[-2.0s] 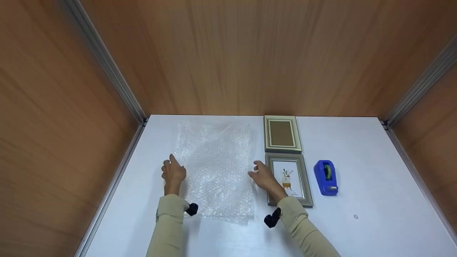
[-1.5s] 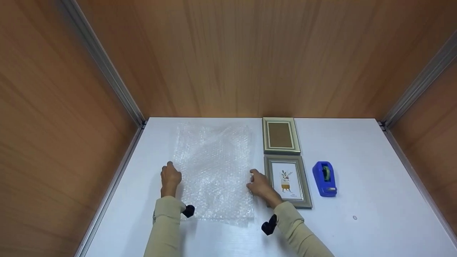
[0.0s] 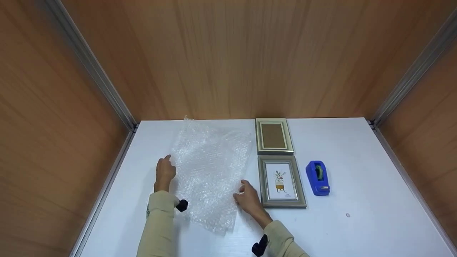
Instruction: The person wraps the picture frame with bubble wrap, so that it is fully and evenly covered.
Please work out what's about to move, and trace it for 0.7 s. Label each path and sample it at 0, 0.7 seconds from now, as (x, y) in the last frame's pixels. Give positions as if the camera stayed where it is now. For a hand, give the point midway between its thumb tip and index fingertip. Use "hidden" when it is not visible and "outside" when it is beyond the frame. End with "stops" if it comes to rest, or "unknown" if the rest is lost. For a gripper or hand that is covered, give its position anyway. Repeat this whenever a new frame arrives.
left hand: (166, 161) (173, 150)
right hand: (234, 187) (244, 178)

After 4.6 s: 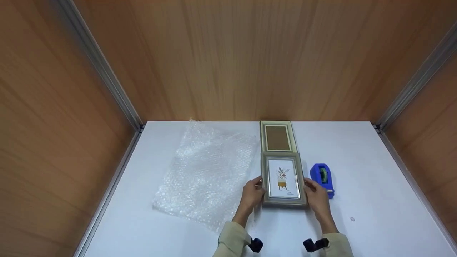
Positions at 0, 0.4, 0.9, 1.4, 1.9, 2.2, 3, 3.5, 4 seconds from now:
gray picture frame with plant print: (283, 178) (278, 175) (266, 167) (253, 164) (239, 162) (231, 162) (218, 164) (214, 164) (212, 165)
left hand: (261, 182) (256, 179) (243, 173) (230, 172) (217, 172) (210, 172) (198, 174) (194, 175) (194, 176)
right hand: (302, 183) (297, 178) (285, 171) (271, 167) (257, 164) (249, 163) (235, 165) (233, 166) (230, 165)

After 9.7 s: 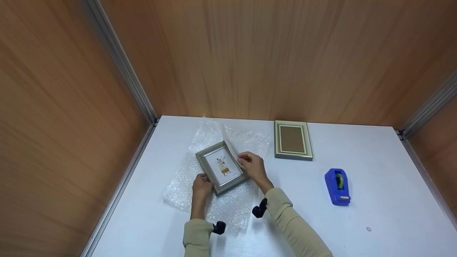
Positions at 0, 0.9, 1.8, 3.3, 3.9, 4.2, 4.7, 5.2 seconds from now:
left hand: (206, 178) (203, 177) (168, 183) (211, 163) (222, 163) (224, 165) (224, 170) (222, 173)

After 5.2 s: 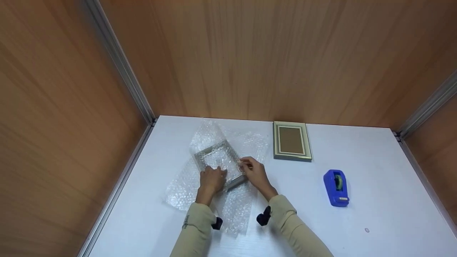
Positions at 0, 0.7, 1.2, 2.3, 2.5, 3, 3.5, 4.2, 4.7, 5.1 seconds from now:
left hand: (221, 174) (222, 175) (222, 175) (222, 176) (222, 175) (221, 175) (220, 169) (214, 162) (218, 171) (217, 169)
right hand: (238, 162) (246, 172) (246, 183) (243, 198) (240, 199) (236, 193) (227, 176) (224, 170) (230, 169) (239, 171)

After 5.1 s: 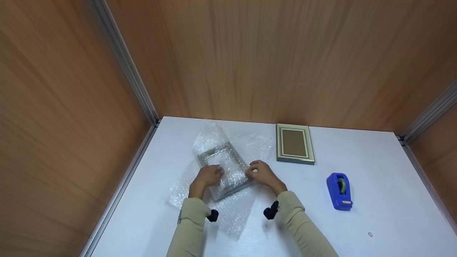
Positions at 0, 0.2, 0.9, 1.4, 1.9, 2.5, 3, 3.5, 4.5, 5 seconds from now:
left hand: (220, 171) (219, 170) (220, 172) (219, 171) (219, 168) (200, 147) (195, 146) (194, 144) (209, 139) (219, 134)
right hand: (242, 173) (243, 175) (239, 174) (224, 178) stops

